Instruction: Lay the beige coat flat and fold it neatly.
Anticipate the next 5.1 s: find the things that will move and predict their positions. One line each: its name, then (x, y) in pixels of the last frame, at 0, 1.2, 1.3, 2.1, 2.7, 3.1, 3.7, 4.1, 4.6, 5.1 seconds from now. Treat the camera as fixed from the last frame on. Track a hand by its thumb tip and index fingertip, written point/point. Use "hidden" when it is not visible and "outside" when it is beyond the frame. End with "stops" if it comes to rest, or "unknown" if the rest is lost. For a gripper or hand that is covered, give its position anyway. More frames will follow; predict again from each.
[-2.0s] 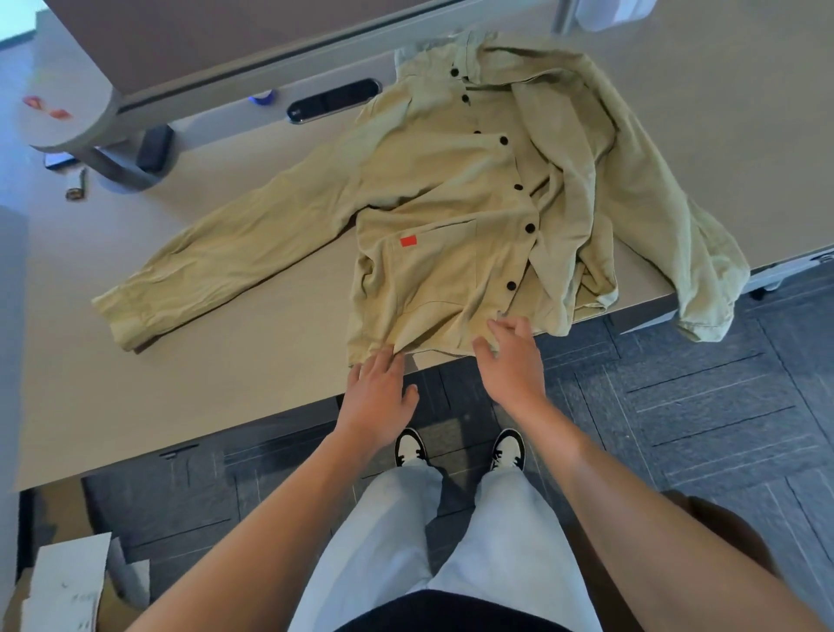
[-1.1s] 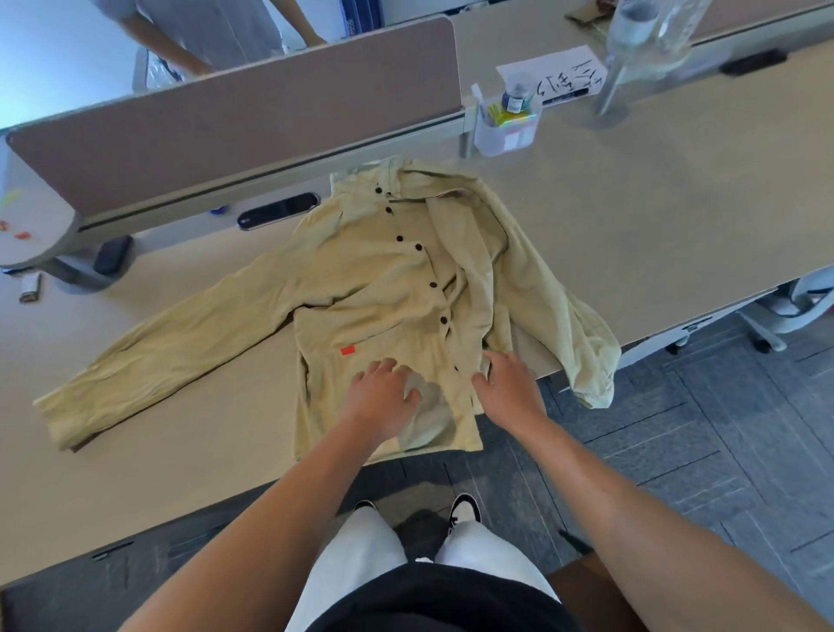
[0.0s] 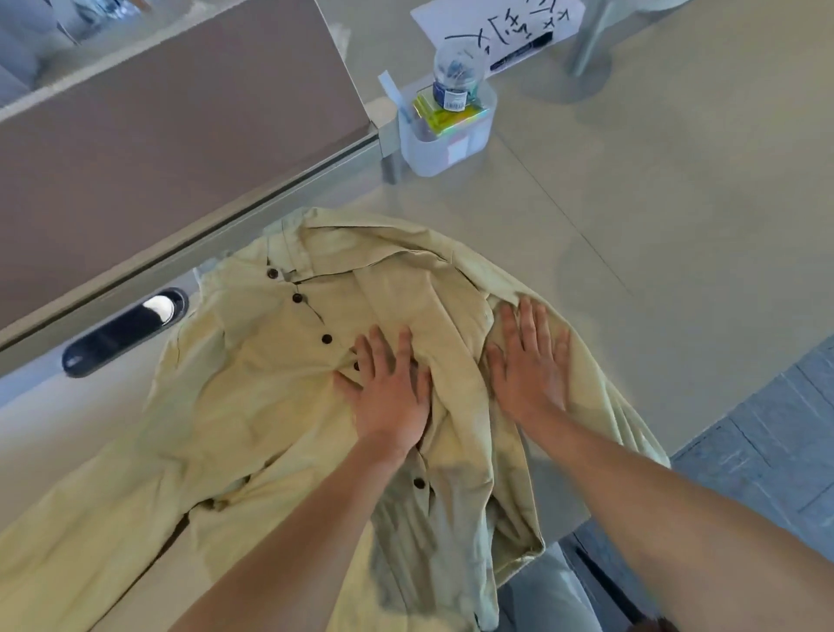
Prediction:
beige coat: (371, 417) (373, 393) (379, 390) (415, 382) (409, 386) (420, 386) (401, 389) (397, 392) (394, 395) (390, 409)
left hand: (419, 364)/(399, 328) (537, 283)/(521, 248) (548, 280)/(527, 246) (639, 315)/(630, 276) (630, 335)/(623, 296) (635, 335)/(621, 296) (591, 312)/(572, 278) (583, 317)/(565, 282) (584, 326)/(563, 288) (472, 346)/(447, 317)
right hand: (499, 345)/(511, 303) (593, 277)/(580, 252) (615, 265)/(611, 243) (738, 316)/(724, 302) (715, 333)/(714, 312) (755, 307)/(777, 286) (691, 266)/(671, 266) (685, 287)/(666, 295) (671, 271)/(684, 246) (504, 315)/(500, 280)

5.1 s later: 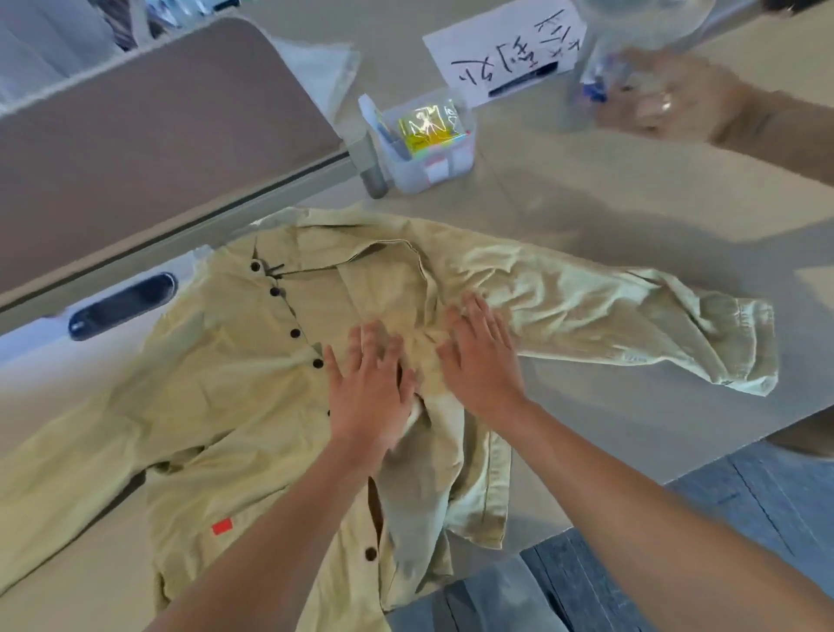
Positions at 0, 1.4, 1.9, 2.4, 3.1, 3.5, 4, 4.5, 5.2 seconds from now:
beige coat: (332, 414) (313, 428) (314, 424) (309, 426) (328, 432) (300, 432) (299, 440) (330, 466) (251, 521)
left hand: (407, 364)/(394, 333) (273, 350)/(251, 315) (259, 306)/(238, 274) (246, 309)/(236, 276) (281, 312)/(286, 298) (245, 316)/(243, 299) (317, 411)/(320, 375) (364, 471)/(367, 420) (268, 545)/(282, 501)
right hand: (447, 339)/(453, 303) (297, 321)/(305, 284) (285, 290)/(301, 259) (241, 311)/(251, 276) (360, 372)/(376, 356) (277, 417)/(303, 390) (390, 461)/(395, 442) (466, 528)/(470, 497) outside

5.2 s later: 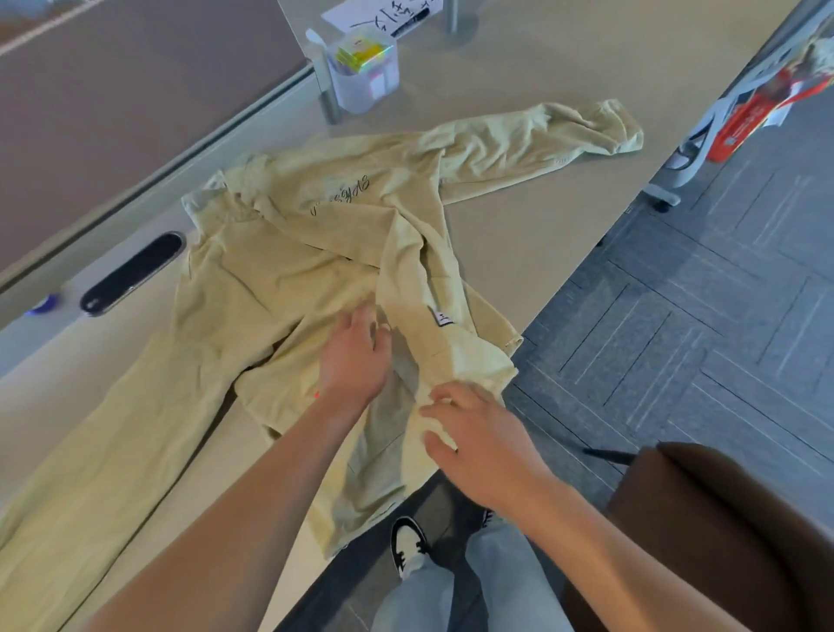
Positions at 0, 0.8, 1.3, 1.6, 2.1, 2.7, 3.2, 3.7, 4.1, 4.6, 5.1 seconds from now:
beige coat: (365, 293) (386, 288) (390, 287) (405, 287) (404, 287) (414, 281) (415, 278) (416, 273) (392, 273) (360, 282) (361, 283)
left hand: (380, 325)/(373, 306) (449, 321)/(432, 295) (448, 328)/(430, 301) (456, 331)/(434, 299) (467, 330)/(444, 302) (488, 314)/(463, 293) (493, 305)/(473, 291) (472, 295)/(445, 278) (369, 280)/(344, 264) (331, 275)/(308, 250) (343, 306)/(306, 287)
right hand: (425, 428)/(419, 407) (495, 349)/(489, 351) (513, 369)/(499, 352) (561, 336)/(552, 315) (551, 355)/(545, 343) (604, 311)/(589, 311) (591, 322)/(586, 315) (582, 310)/(579, 302) (413, 273)/(406, 241) (358, 276)/(354, 243) (365, 258)/(353, 227)

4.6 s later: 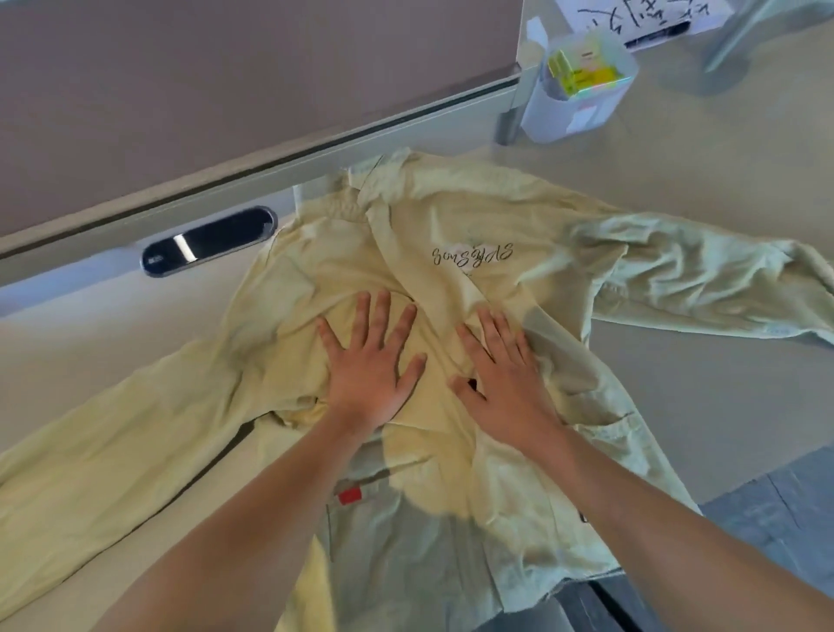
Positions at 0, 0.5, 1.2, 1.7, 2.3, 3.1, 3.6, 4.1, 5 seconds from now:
beige coat: (450, 378) (452, 384) (459, 383) (460, 388) (460, 408) (464, 444) (462, 431) (454, 421) (445, 420)
left hand: (420, 353)/(406, 306) (418, 401)/(386, 356) (466, 360)/(461, 368) (430, 358)/(432, 364) (466, 446)/(444, 409) (437, 459)/(444, 420) (455, 433)/(450, 398) (438, 404)/(447, 382) (449, 395)/(428, 355)
right hand: (452, 374)/(463, 322) (470, 357)/(472, 307) (533, 468)/(526, 414) (523, 475)/(522, 418) (500, 563)/(524, 549) (530, 622)/outside (501, 591)/(511, 557) (467, 544)/(480, 485) (515, 456)/(528, 414)

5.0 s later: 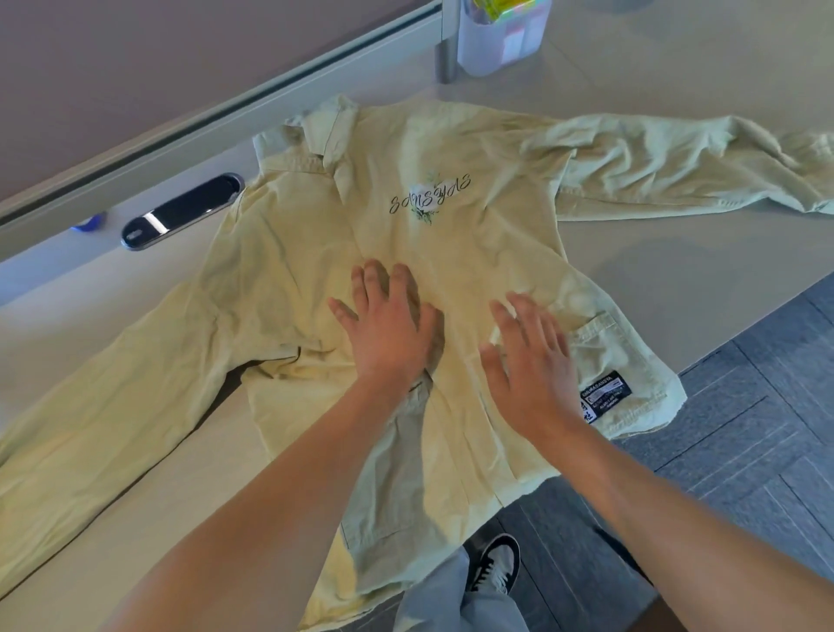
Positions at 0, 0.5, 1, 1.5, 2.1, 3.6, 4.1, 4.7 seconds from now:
beige coat: (424, 326) (428, 299) (435, 287) (476, 263) (462, 252) (404, 260) (414, 274) (398, 293)
left hand: (423, 302)/(400, 273) (430, 265)/(399, 228) (572, 200)/(540, 167) (575, 207)/(546, 175) (553, 188)/(519, 170) (336, 235)/(306, 218) (338, 256)/(303, 237) (113, 486)/(52, 482)
right hand: (491, 341)/(500, 305) (497, 256)/(517, 215) (630, 169)/(658, 138) (634, 137)/(653, 103) (587, 118)/(589, 92) (393, 231)/(398, 193) (390, 242)/(399, 202) (187, 363)/(176, 307)

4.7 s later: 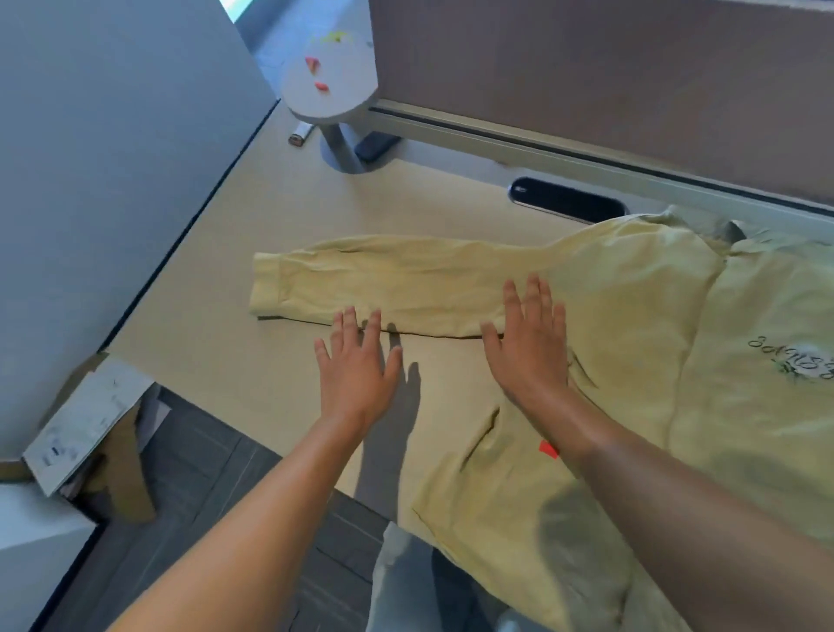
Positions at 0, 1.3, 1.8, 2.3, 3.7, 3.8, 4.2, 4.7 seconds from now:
beige coat: (684, 443) (496, 337) (495, 352) (665, 427) (666, 425) (664, 423) (655, 393) (655, 393)
left hand: (394, 344)/(372, 306) (286, 280)/(271, 262) (274, 264)/(267, 238) (491, 258)/(503, 207) (798, 407)/(803, 361) (799, 408)/(803, 361) outside outside
right hand: (489, 318)/(516, 278) (333, 287)/(365, 254) (350, 289)/(380, 263) (569, 357)/(611, 336) outside outside outside outside

